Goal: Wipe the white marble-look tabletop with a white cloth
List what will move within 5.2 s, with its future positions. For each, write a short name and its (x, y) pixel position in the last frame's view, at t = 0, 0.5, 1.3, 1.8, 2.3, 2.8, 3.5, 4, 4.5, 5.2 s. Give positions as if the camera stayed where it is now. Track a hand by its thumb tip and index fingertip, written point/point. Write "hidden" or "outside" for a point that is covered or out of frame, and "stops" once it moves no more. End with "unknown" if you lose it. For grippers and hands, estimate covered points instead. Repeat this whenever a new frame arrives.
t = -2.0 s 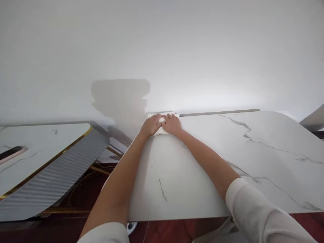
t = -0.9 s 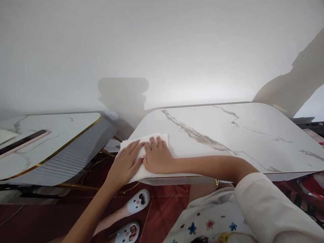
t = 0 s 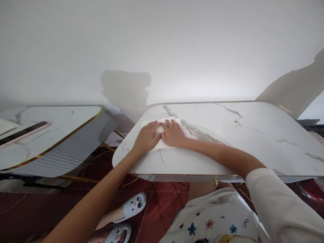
white folded cloth: (161, 134) (165, 115) (175, 106) (184, 107) (179, 125) (171, 150) (184, 133) (186, 112) (191, 106) (200, 111)
left hand: (160, 133)/(162, 124) (166, 115)/(167, 109) (173, 106)/(176, 101) (182, 107)/(185, 102) (177, 124)/(179, 117) (169, 149)/(171, 137) (184, 133)/(184, 125) (186, 112)/(186, 106) (190, 106)/(192, 101) (198, 111)/(200, 105)
right hand: (162, 132)/(162, 123) (168, 114)/(167, 109) (176, 104)/(176, 102) (185, 106)/(185, 102) (180, 124)/(181, 117) (171, 150)/(173, 136) (187, 133)/(184, 124) (189, 112)/(186, 106) (194, 105)/(192, 101) (202, 111)/(200, 105)

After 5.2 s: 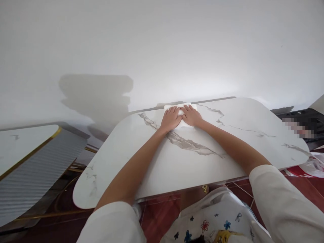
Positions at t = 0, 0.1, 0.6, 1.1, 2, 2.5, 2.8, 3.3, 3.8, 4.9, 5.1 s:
white folded cloth: (181, 114) (181, 118) (180, 143) (185, 165) (193, 131) (188, 112) (189, 107) (192, 107) (196, 109) (204, 161) (207, 161)
left hand: (180, 115)/(181, 108) (179, 119)/(180, 111) (179, 143)/(179, 132) (185, 166)/(184, 149) (192, 132)/(192, 122) (186, 112)/(187, 106) (188, 106)/(189, 102) (190, 106)/(191, 101) (194, 110)/(196, 104) (204, 162)/(204, 146) (207, 163)/(205, 146)
right hand: (183, 115)/(181, 108) (183, 118)/(181, 111) (182, 143)/(181, 131) (189, 166)/(184, 149) (196, 131)/(192, 122) (190, 112)/(187, 106) (192, 106)/(189, 101) (194, 105)/(192, 101) (198, 110)/(197, 103) (207, 164)/(202, 146) (210, 164)/(205, 146)

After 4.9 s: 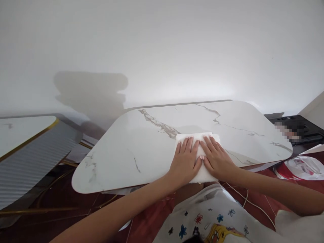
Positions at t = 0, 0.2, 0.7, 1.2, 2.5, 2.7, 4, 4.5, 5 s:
white folded cloth: (199, 155) (202, 155) (205, 133) (203, 115) (205, 109) (204, 113) (212, 150) (212, 126) (209, 109)
left hand: (199, 156)/(200, 141) (202, 156)/(201, 142) (204, 134)/(204, 124) (201, 115)/(202, 110) (203, 109)/(205, 104) (203, 113)/(204, 107) (212, 150)/(212, 137) (211, 126)/(212, 118) (209, 109)/(209, 106)
right hand: (202, 157)/(198, 142) (205, 158)/(201, 142) (207, 134)/(204, 124) (205, 115)/(202, 109) (207, 110)/(205, 103) (206, 113)/(204, 107) (215, 151)/(211, 136) (214, 126)/(212, 117) (211, 110)/(208, 104)

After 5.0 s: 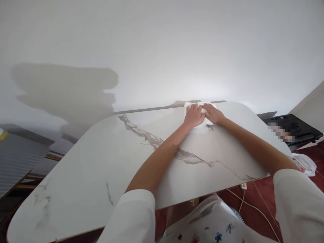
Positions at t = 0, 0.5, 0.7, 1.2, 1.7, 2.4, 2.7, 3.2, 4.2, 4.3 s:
white folded cloth: (202, 112) (204, 107) (206, 108) (209, 116) (212, 135) (224, 161) (229, 150) (217, 120) (212, 105) (214, 105)
left hand: (202, 113)/(202, 108) (205, 106)/(204, 102) (206, 107)/(205, 102) (208, 117)/(208, 111) (211, 135)/(211, 125) (227, 163)/(224, 145) (231, 152)/(228, 137) (219, 121)/(217, 114) (215, 104)/(213, 100) (216, 105)/(214, 101)
right hand: (205, 113)/(201, 106) (208, 106)/(204, 101) (208, 107)/(205, 101) (211, 117)/(208, 110) (214, 135)/(211, 124) (229, 163)/(222, 145) (233, 151)/(227, 136) (222, 120)/(216, 112) (217, 104)/(213, 99) (218, 105)/(214, 100)

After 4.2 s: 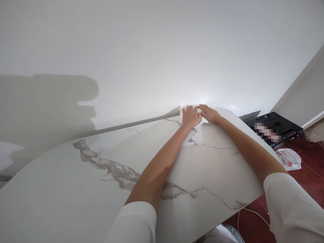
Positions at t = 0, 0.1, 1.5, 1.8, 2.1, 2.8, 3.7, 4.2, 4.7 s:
white folded cloth: (196, 113) (198, 113) (222, 181) (235, 176) (231, 157) (210, 122) (212, 114) (213, 125) (226, 152)
left hand: (199, 113)/(197, 108) (199, 114)/(198, 109) (226, 185)/(219, 162) (242, 181)/(233, 158) (236, 160)/(230, 144) (212, 123)/(209, 117) (213, 114)/(213, 108) (215, 126)/(213, 118) (230, 154)/(226, 140)
right hand: (201, 112)/(197, 107) (202, 113)/(197, 107) (228, 183)/(219, 161) (244, 178)/(233, 158) (237, 158)/(229, 142) (214, 121)/(208, 114) (215, 113)/(212, 107) (217, 125)/(214, 117) (232, 154)/(226, 138)

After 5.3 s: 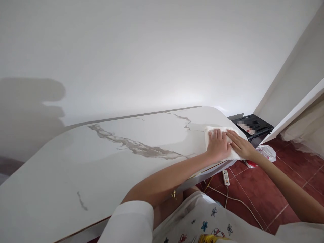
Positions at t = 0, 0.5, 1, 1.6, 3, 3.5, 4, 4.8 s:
white folded cloth: (223, 142) (214, 125) (205, 114) (206, 110) (229, 135) (229, 119) (199, 111) (92, 132)
left hand: (229, 143)/(224, 133) (217, 125)/(215, 120) (207, 114)/(206, 111) (207, 109)/(207, 106) (235, 135)/(230, 127) (229, 118)/(226, 115) (201, 111)/(200, 108) (83, 133)/(91, 125)
right hand: (231, 143)/(225, 132) (218, 125)/(215, 119) (209, 114)/(206, 109) (209, 109)/(207, 105) (235, 134)/(230, 126) unknown

